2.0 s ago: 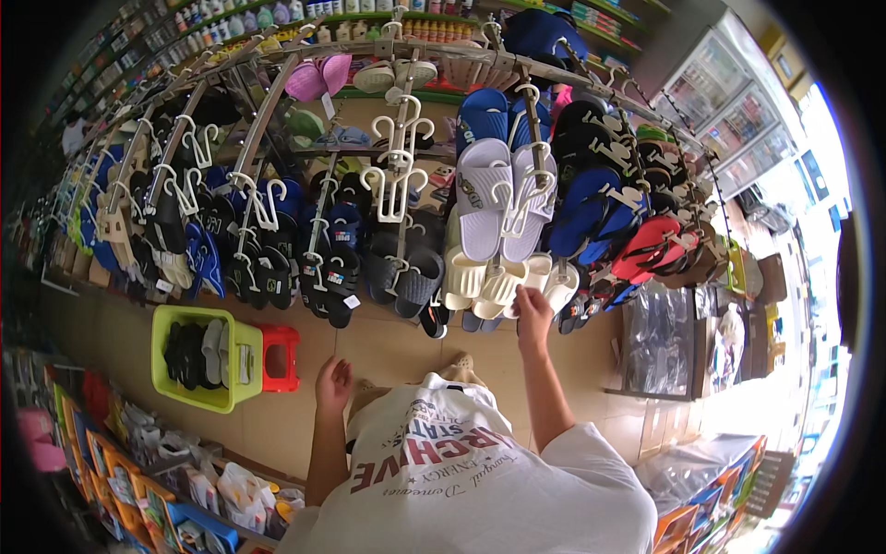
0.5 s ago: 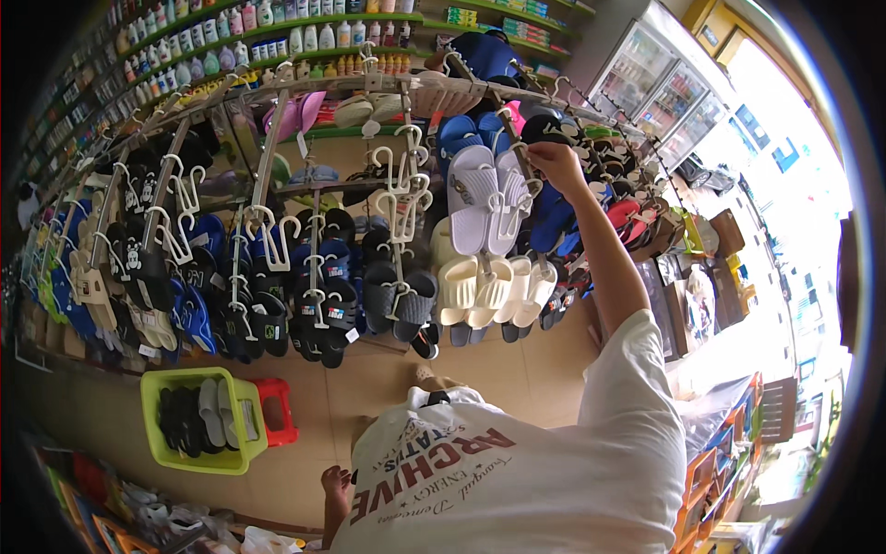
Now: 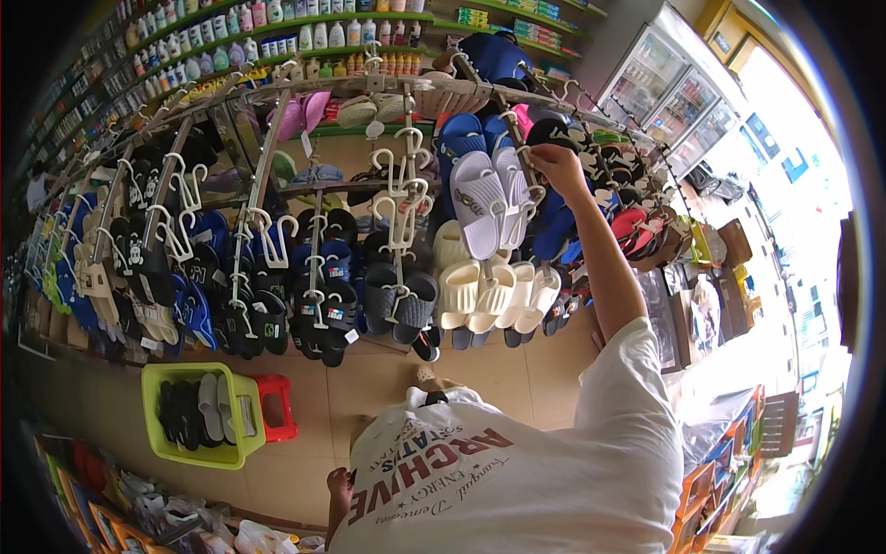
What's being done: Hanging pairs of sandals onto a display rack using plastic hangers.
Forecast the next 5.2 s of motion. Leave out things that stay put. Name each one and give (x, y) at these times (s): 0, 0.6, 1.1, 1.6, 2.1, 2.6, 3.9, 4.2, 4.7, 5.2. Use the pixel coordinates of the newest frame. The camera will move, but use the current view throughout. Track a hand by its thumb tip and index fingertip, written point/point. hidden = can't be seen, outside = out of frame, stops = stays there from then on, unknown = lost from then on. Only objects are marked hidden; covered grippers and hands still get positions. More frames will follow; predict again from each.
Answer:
lavender ribbed slide with bear logo: (209, 406) (209, 406) (209, 406) (209, 406) (209, 406) (209, 406) (209, 406) (209, 406) (209, 406) (190, 419)
lavender ribbed slide with bear logo: (226, 407) (226, 407) (226, 407) (226, 407) (226, 407) (226, 407) (226, 407) (226, 407) (222, 415) (179, 444)
left hand: (345, 470)/(344, 472) (345, 468)/(344, 471) (350, 472)/(351, 478) (348, 466)/(351, 473) (349, 478)/(349, 477) (366, 511)/(367, 511) (296, 544)/(300, 543) (251, 542)/(253, 541) (247, 525)/(248, 523) (197, 464)/(188, 458)
right hand: (531, 158)/(529, 153) (515, 116)/(513, 116) (522, 122)/(523, 122) (526, 146)/(529, 146) (477, 175)/(475, 173) (287, 404)/(281, 397) (231, 420)/(239, 406) (229, 427)/(235, 426) (205, 416)/(214, 413) (158, 431)/(167, 430)

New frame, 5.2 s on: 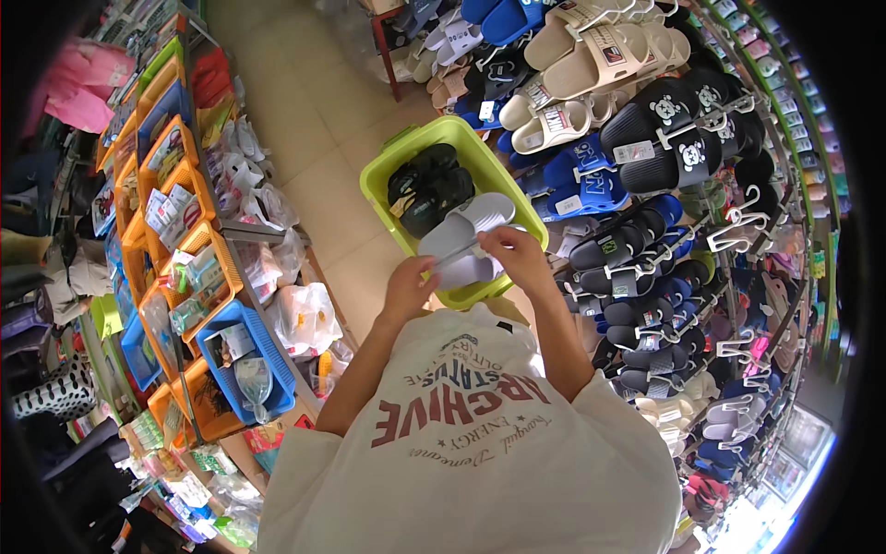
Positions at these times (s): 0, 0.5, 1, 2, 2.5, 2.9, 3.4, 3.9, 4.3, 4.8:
lavender ribbed slide with bear logo: (465, 226) (438, 222) (463, 207) (600, 453) (610, 455) (653, 449) (676, 404) (706, 369) (701, 360) (713, 353)
lavender ribbed slide with bear logo: (471, 265) (472, 257) (496, 279) (577, 504) (596, 509) (642, 491) (674, 481) (683, 463) (680, 442) (686, 432)
left hand: (437, 279)/(431, 260) (440, 266)/(435, 250) (458, 273)/(455, 241) (584, 500)/(597, 490) (615, 486)/(649, 463) (661, 467)/(679, 452) (687, 440)/(699, 423) (714, 425)/(723, 414) (713, 415)/(720, 406) (721, 413)/(727, 404)
right hand: (483, 242)/(487, 248) (413, 341)/(414, 327) (492, 336)/(517, 281) (564, 533)/(584, 507) (580, 533)/(602, 511) (640, 514)/(654, 488) (674, 502)/(685, 474) (677, 486)/(688, 464) (677, 464)/(684, 445) (682, 452)/(688, 437)

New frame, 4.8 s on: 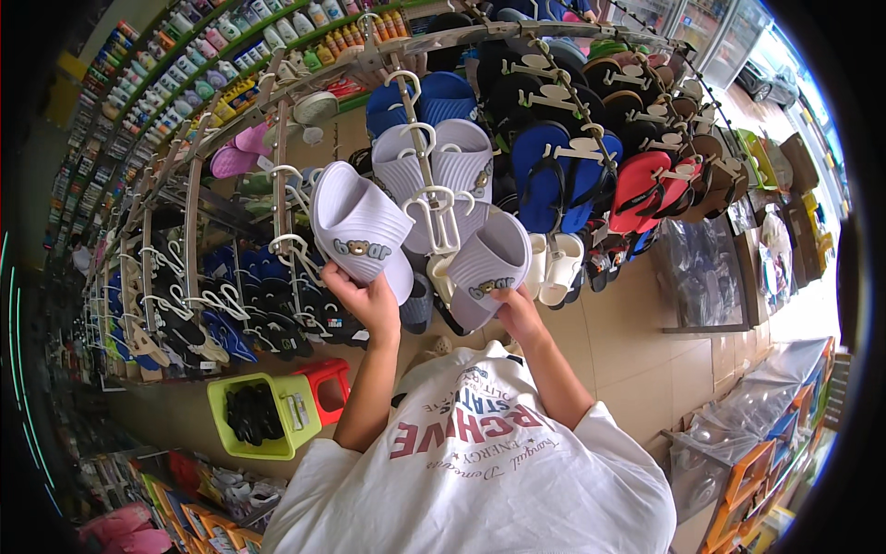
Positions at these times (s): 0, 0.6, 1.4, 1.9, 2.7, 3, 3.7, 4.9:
lavender ribbed slide with bear logo: (360, 229) (353, 219) (360, 221) (362, 214) (388, 197) (392, 219) (417, 257) (418, 242)
lavender ribbed slide with bear logo: (487, 266) (475, 261) (501, 251) (509, 243) (512, 247) (519, 249) (528, 227) (482, 231)
left hand: (372, 259)/(347, 257) (370, 245)/(344, 247) (374, 239)/(348, 240) (371, 227)/(345, 229) (392, 228)/(367, 222) (394, 250)/(369, 242) (410, 290)/(391, 262) (421, 280)/(406, 259)
right hand: (494, 294)/(485, 269) (484, 290)/(471, 265) (500, 282)/(497, 253) (508, 278)/(507, 247) (515, 278)/(512, 248) (521, 281)/(518, 250) (544, 243)/(531, 225) (500, 269)/(507, 228)

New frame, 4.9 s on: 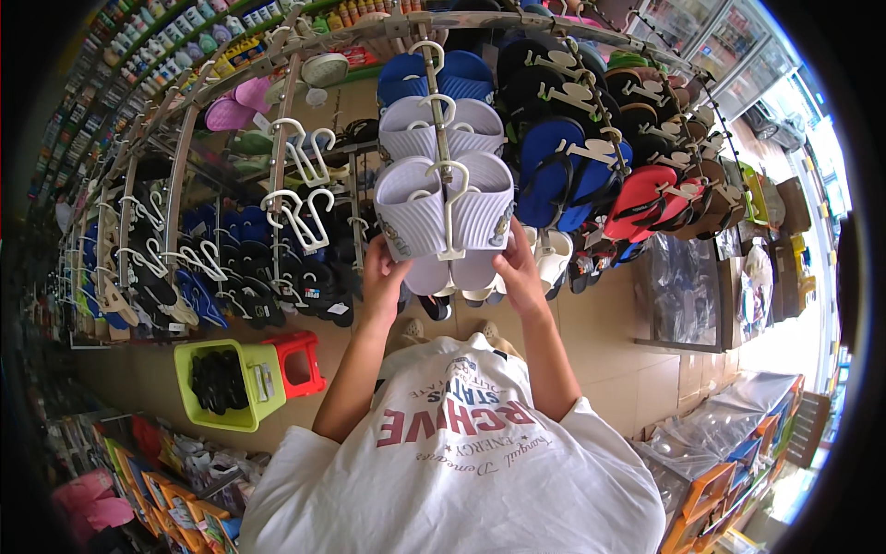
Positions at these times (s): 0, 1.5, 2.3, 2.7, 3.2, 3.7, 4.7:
lavender ribbed slide with bear logo: (480, 216) (461, 205) (456, 215) (478, 214) (480, 217) (473, 219) (462, 208)
left hand: (411, 258)/(397, 235) (445, 280)/(442, 271) (379, 226)/(392, 218) (396, 226)/(407, 219) (393, 229)/(401, 216) (385, 265)/(398, 256) (418, 285)/(417, 281)
right hand: (496, 257)/(504, 217) (475, 253)/(481, 235) (475, 260)/(477, 238) (472, 256)/(483, 239) (470, 258)/(483, 236) (471, 259)/(481, 239) (472, 256)/(471, 244)

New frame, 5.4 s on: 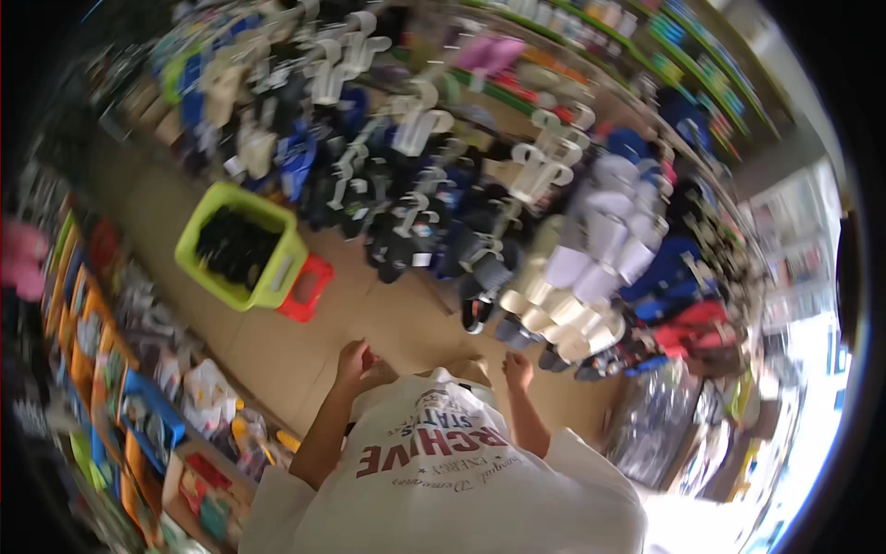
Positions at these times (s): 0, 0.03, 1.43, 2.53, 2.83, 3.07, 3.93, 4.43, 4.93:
black strapped sandal: hidden hidden (240, 241) (255, 235) (310, 250) (366, 290) (445, 312) (469, 247) (464, 233)
black strapped sandal: hidden hidden hidden (240, 251) (315, 287) (367, 336) (446, 365) (484, 289) (488, 263)
left hand: (371, 339)/(376, 347) (358, 342)/(363, 350) (220, 253)/(220, 258) (218, 225)/(241, 228) (284, 249)/(303, 258) (334, 293)/(357, 299) (413, 333)/(404, 341) (441, 260)/(431, 284) (449, 251)/(440, 269)
right hand: (512, 350)/(509, 354) (507, 354)/(505, 359) (408, 331)/(412, 334) (377, 358)/(380, 356) (354, 331)/(377, 314) (392, 344)/(405, 318) (481, 371)/(485, 351) (507, 297)/(508, 276) (503, 260)/(501, 252)

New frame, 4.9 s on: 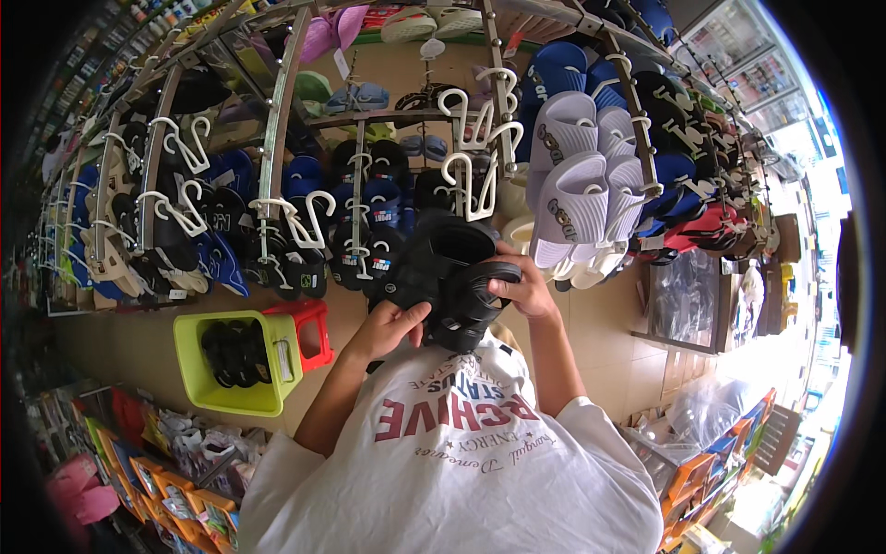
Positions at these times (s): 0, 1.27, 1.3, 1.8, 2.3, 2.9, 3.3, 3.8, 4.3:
black strapped sandal: (426, 263) (392, 256) (394, 256) (388, 252) (390, 245) (391, 248) (400, 254) (398, 273) (400, 268)
black strapped sandal: (471, 301) (471, 282) (471, 280) (461, 277) (457, 260) (462, 254) (467, 252) (457, 251) (457, 247)
left hand: (424, 306)/(426, 325) (394, 301)/(372, 271) (394, 300)/(372, 271) (385, 291)/(363, 266) (390, 279)/(372, 262) (398, 284)/(380, 262) (405, 292)/(387, 270) (355, 287)/(401, 260) (354, 274)/(392, 245)
right hand: (486, 293)/(478, 276) (488, 270)/(482, 260) (489, 267)/(482, 259) (489, 248)/(476, 248) (478, 269)/(476, 241) (474, 280)/(485, 232) (489, 274)/(488, 229) (489, 269)/(474, 227) (491, 263)/(471, 227)

